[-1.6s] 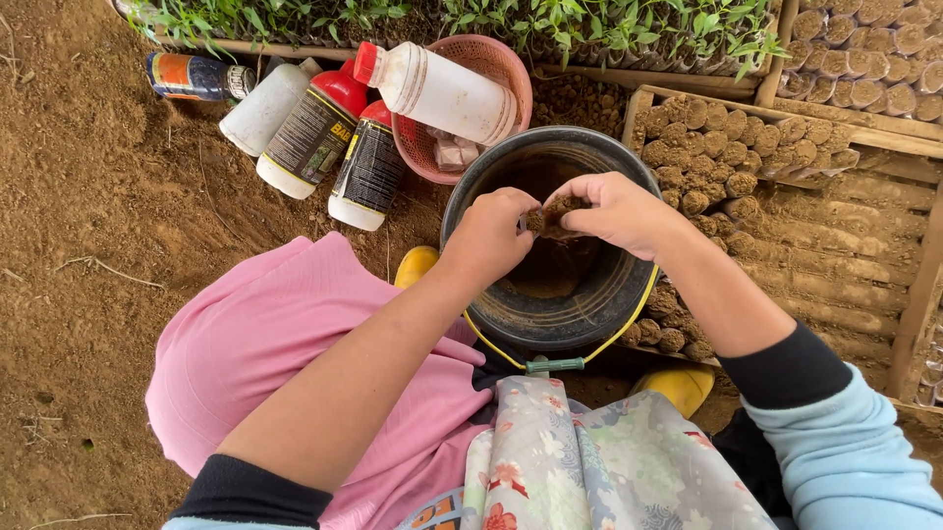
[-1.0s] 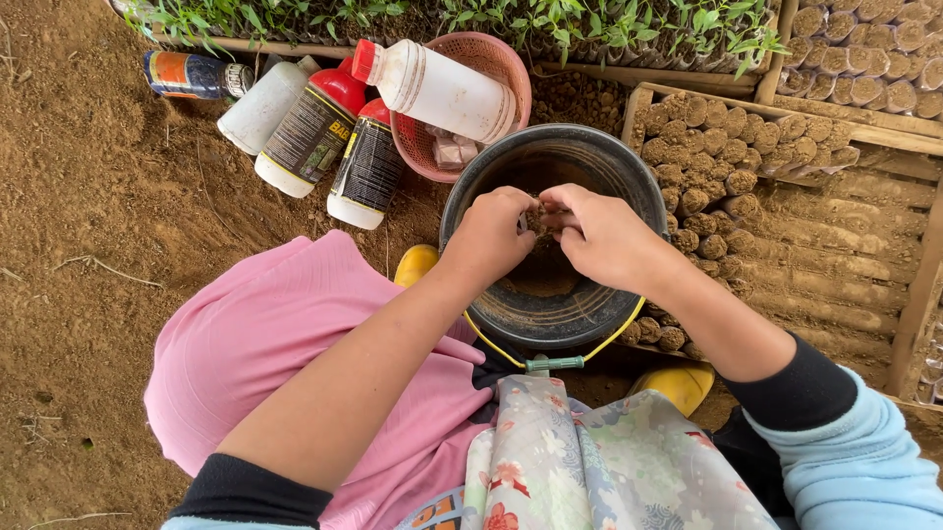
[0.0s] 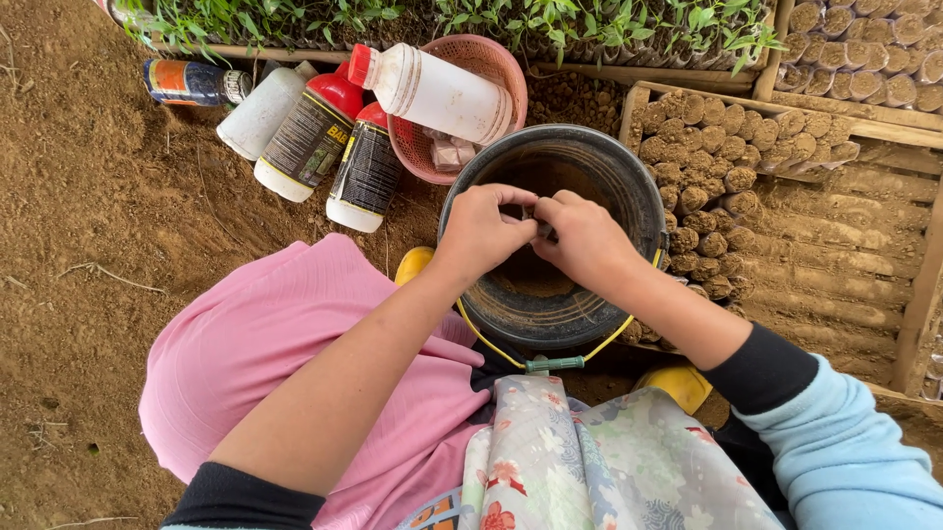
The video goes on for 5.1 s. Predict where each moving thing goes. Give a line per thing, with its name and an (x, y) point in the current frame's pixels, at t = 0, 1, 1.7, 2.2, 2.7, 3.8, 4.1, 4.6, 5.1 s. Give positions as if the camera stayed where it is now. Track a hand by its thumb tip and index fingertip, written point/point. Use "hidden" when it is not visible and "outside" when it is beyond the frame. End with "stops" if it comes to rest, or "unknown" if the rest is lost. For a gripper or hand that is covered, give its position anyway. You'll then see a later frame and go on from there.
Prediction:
left hand: (523, 232)/(534, 208) (539, 236)/(547, 209) (534, 238)/(541, 207) (534, 241)/(541, 217) (534, 240)/(530, 234) (540, 218)/(540, 200) (536, 237)/(540, 203) (537, 236)/(539, 199) (545, 236)/(543, 196)
right hand: (537, 233)/(543, 223) (594, 181)/(574, 176) (557, 280)/(551, 288) (564, 222)/(550, 213) (563, 226)/(536, 209) (575, 218)/(539, 225) (569, 216)/(540, 224) (609, 175)/(579, 175) (541, 283)/(523, 268)

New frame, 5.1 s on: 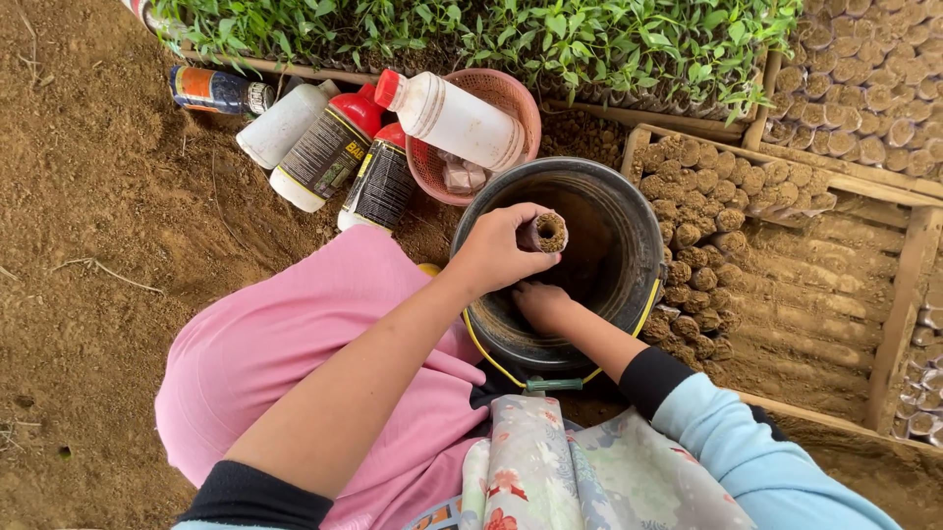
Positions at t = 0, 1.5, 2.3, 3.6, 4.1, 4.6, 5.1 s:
left hand: (555, 261)/(554, 223) (543, 265)/(544, 248) (542, 263)/(549, 224) (538, 263)/(543, 231) (536, 262)/(541, 238) (538, 263)/(539, 245) (536, 265)/(530, 255)
right hand: (535, 309)/(518, 294) (571, 256)/(548, 233) (601, 258)/(548, 238) (560, 296)/(552, 294) (584, 228)/(560, 221) (573, 237)/(543, 227) (619, 264)/(527, 205)

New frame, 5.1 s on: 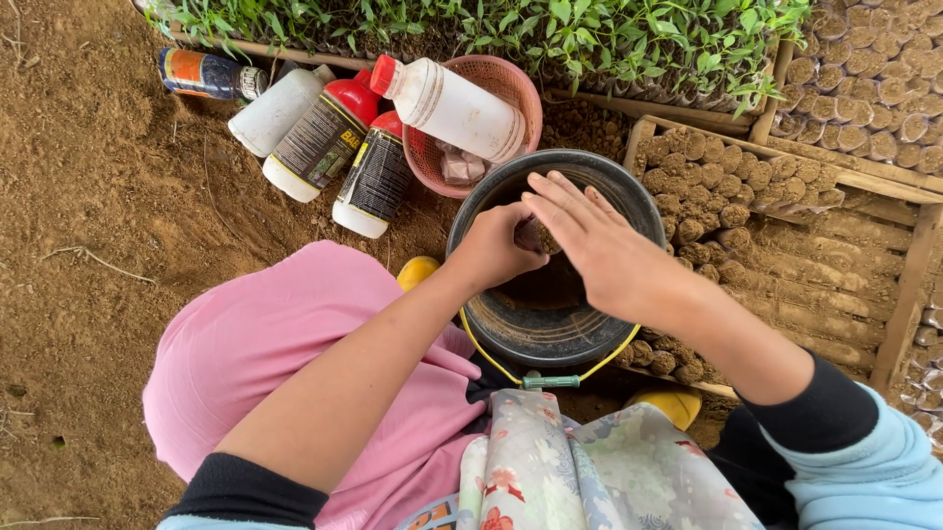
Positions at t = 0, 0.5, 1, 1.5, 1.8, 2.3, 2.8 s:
small soil-filled plastic seedling bag: (533, 236) (569, 247) (607, 260) (788, 221) (706, 279) (670, 284) (667, 290)
left hand: (537, 255)/(532, 244) (553, 259)/(557, 204) (595, 271)/(609, 201) (567, 312)/(598, 294) (575, 319)/(578, 307) (575, 313)/(573, 312) (556, 309)/(564, 301)
right hand: (623, 254)/(528, 193) (561, 265)/(529, 208) (615, 285)/(601, 231) (779, 241)/(789, 208) (697, 294)/(707, 275) (674, 305)/(680, 283) (684, 310)/(674, 287)

